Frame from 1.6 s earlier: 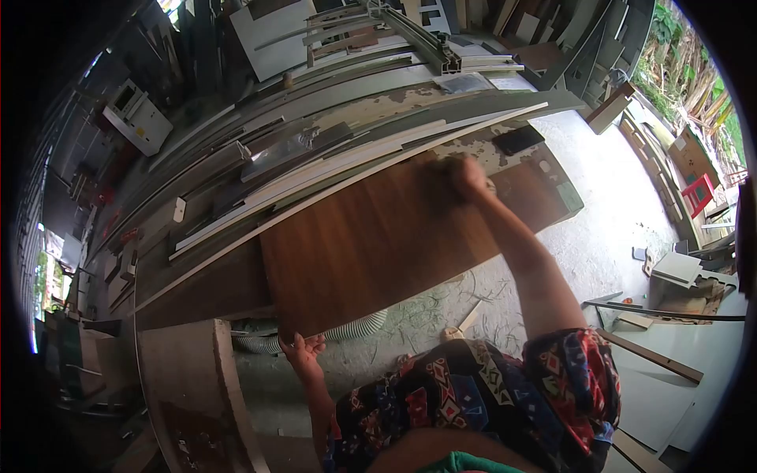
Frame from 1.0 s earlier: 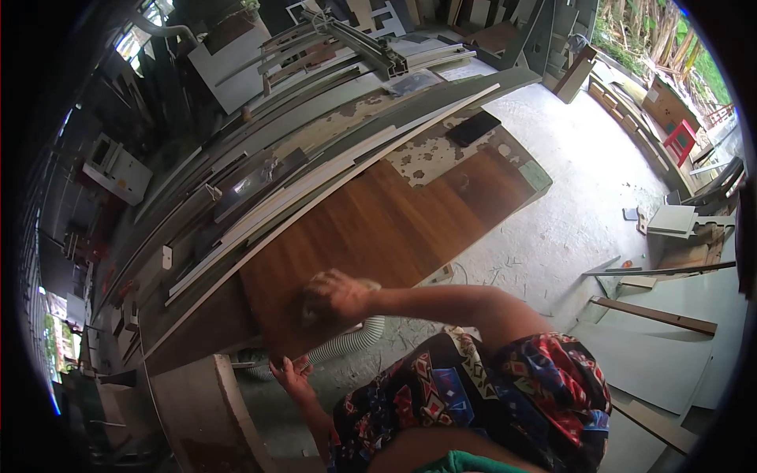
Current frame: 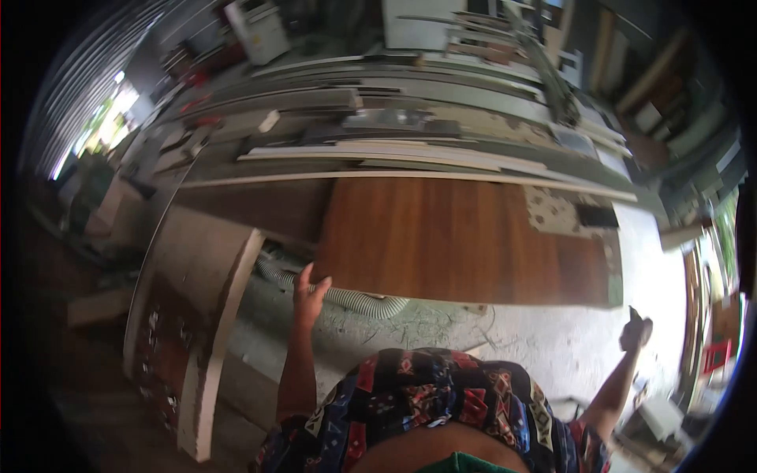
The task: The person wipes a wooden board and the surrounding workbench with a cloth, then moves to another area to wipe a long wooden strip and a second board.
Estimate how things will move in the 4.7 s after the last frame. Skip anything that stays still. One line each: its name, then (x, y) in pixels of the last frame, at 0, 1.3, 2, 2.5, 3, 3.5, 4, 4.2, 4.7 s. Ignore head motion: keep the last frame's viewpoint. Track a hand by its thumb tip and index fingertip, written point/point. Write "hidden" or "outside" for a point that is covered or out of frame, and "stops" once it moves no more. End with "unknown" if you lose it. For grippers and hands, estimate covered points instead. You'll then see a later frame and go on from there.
yellowish wiping cloth: (634, 322) (292, 355) (287, 336) (316, 320) (304, 325) (298, 308) (286, 286) (256, 253) (214, 201)
long thin pale wooden strip: (414, 174) (414, 174) (414, 174) (414, 174) (414, 174) (414, 174) (414, 174) (414, 174) (384, 197)
left hand: (328, 280)/(310, 260) (266, 350)/(273, 345) (263, 338)/(267, 335) (294, 304)/(300, 299) (295, 327)/(285, 316) (294, 305)/(307, 289) (272, 271)/(280, 258) (245, 236)/(250, 226) (205, 189)/(209, 183)
right hand: (636, 313)/(637, 319) (330, 355)/(323, 345) (334, 345)/(330, 334) (338, 341)/(337, 299) (314, 326)/(313, 321) (293, 306)/(290, 300) (297, 273)/(297, 271) (341, 203)/(336, 198) (326, 182)/(323, 171)

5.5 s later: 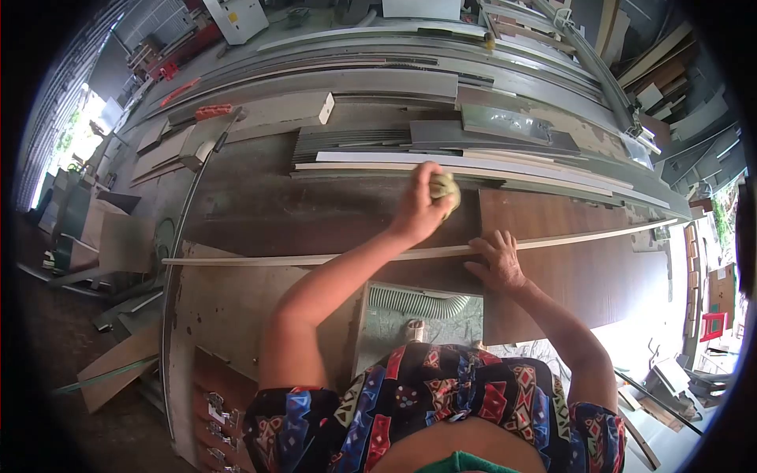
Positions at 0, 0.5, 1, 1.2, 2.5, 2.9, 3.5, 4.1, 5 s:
yellowish wiping cloth: (444, 190) (466, 205) (338, 188) (319, 175) (313, 180) (460, 198) (275, 186) (281, 140) (203, 171)
long thin pale wooden strip: (455, 251) (453, 254) (453, 255) (450, 254) (456, 258) (453, 258) (451, 260) (448, 264) (451, 271)
left hand: (449, 196)/(438, 173) (463, 206)/(464, 188) (334, 189)/(334, 178) (312, 175)/(312, 163) (304, 179)/(305, 165) (455, 199)/(459, 190) (269, 189)/(271, 177) (288, 145)/(284, 137) (200, 171)/(198, 170)

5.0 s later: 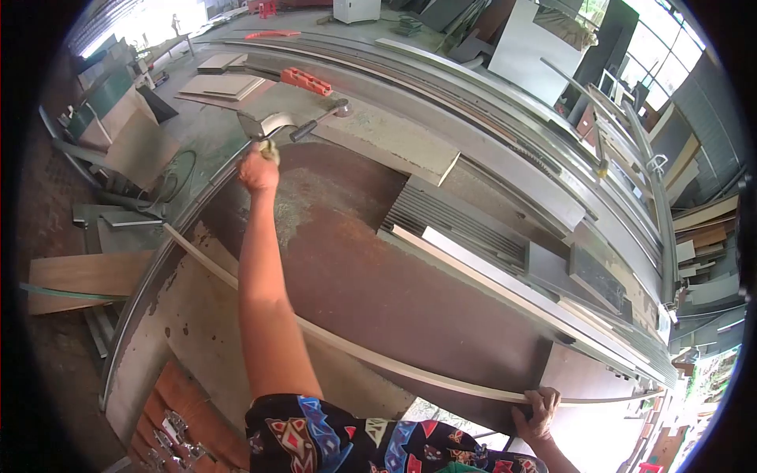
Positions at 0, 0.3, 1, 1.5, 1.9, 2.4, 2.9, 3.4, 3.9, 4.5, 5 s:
yellowish wiping cloth: (267, 151) (377, 201) (284, 175) (285, 229) (220, 177) (339, 225) (203, 176) (329, 153) (225, 166) (204, 193) (188, 140)
long thin pale wooden strip: (485, 391) (486, 390) (486, 390) (484, 390) (484, 390) (486, 391) (486, 392) (491, 394) (491, 396) (487, 395) (514, 416)
left hand: (265, 150)/(261, 146) (373, 201)/(376, 191) (278, 170)/(277, 160) (279, 236)/(284, 221) (211, 176)/(210, 169) (346, 232)/(342, 212) (197, 174)/(197, 172) (328, 160)/(322, 144) (227, 169)/(223, 170) (204, 199)/(202, 198) (162, 140)/(171, 132)
right hand: (516, 413)/(529, 395) (517, 412)/(529, 395) (518, 412)/(529, 395) (517, 413)/(527, 395) (516, 413)/(526, 395) (516, 412)/(527, 394) (514, 412)/(527, 393) (517, 413)/(527, 394) (516, 413)/(527, 393) (516, 413)/(528, 397) (525, 433)/(539, 417)

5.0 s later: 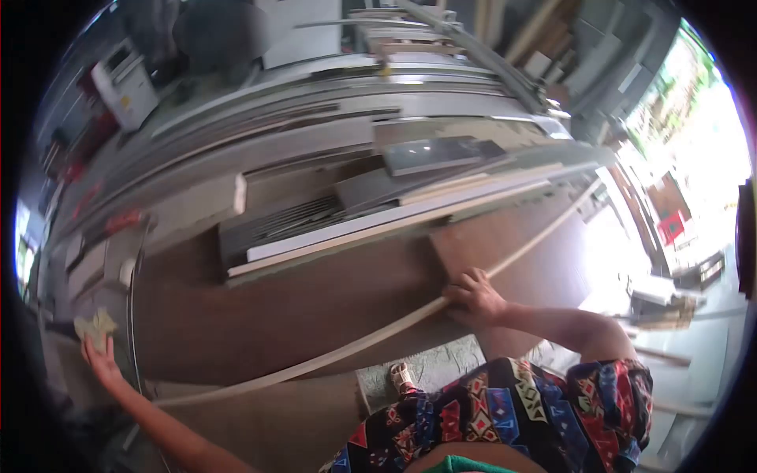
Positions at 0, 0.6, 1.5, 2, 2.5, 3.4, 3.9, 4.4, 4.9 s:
yellowish wiping cloth: (96, 328) (281, 259) (604, 295) (598, 326) (593, 303) (559, 292) (518, 321) (464, 347) (295, 391)
long thin pale wooden strip: (426, 311) (407, 283) (392, 221) stops
left hand: (85, 341)/(85, 332) (262, 262)/(247, 254) (578, 274)/(592, 251) (549, 259)/(570, 235) (554, 267)/(567, 237) (566, 300)/(552, 275) (530, 321)/(503, 303) (453, 340)/(452, 339) (315, 356)/(281, 348)
right hand: (454, 314)/(447, 293) (546, 315)/(548, 279) (614, 292)/(611, 291) (614, 312)/(614, 311) (609, 317)/(609, 318) (566, 291)/(552, 292) (528, 302)/(512, 316) (498, 374)/(482, 357) (535, 335)/(536, 321)

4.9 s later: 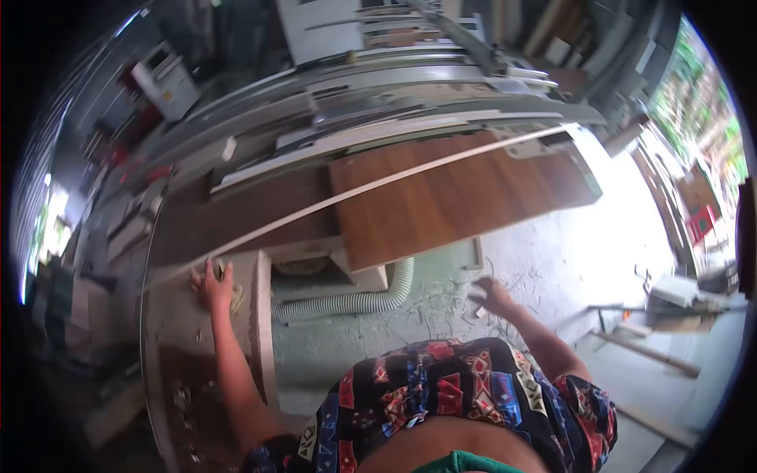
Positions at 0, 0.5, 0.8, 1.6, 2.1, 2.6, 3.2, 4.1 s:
long thin pale wooden strip: (356, 190) (356, 190) (356, 190) (366, 186) (374, 182) (372, 186) (354, 177) (333, 167)
left hand: (240, 262)/(220, 253) (417, 261)/(412, 217) (399, 260)/(406, 220) (410, 191)/(396, 168) (396, 177)/(393, 177) (405, 182)/(395, 181) (371, 168)/(361, 166) (361, 150)/(348, 143)
right hand: (481, 291)/(485, 277) (541, 219)/(557, 186) (532, 219)/(540, 188) (527, 223)/(532, 190) (526, 225)/(532, 189) stops

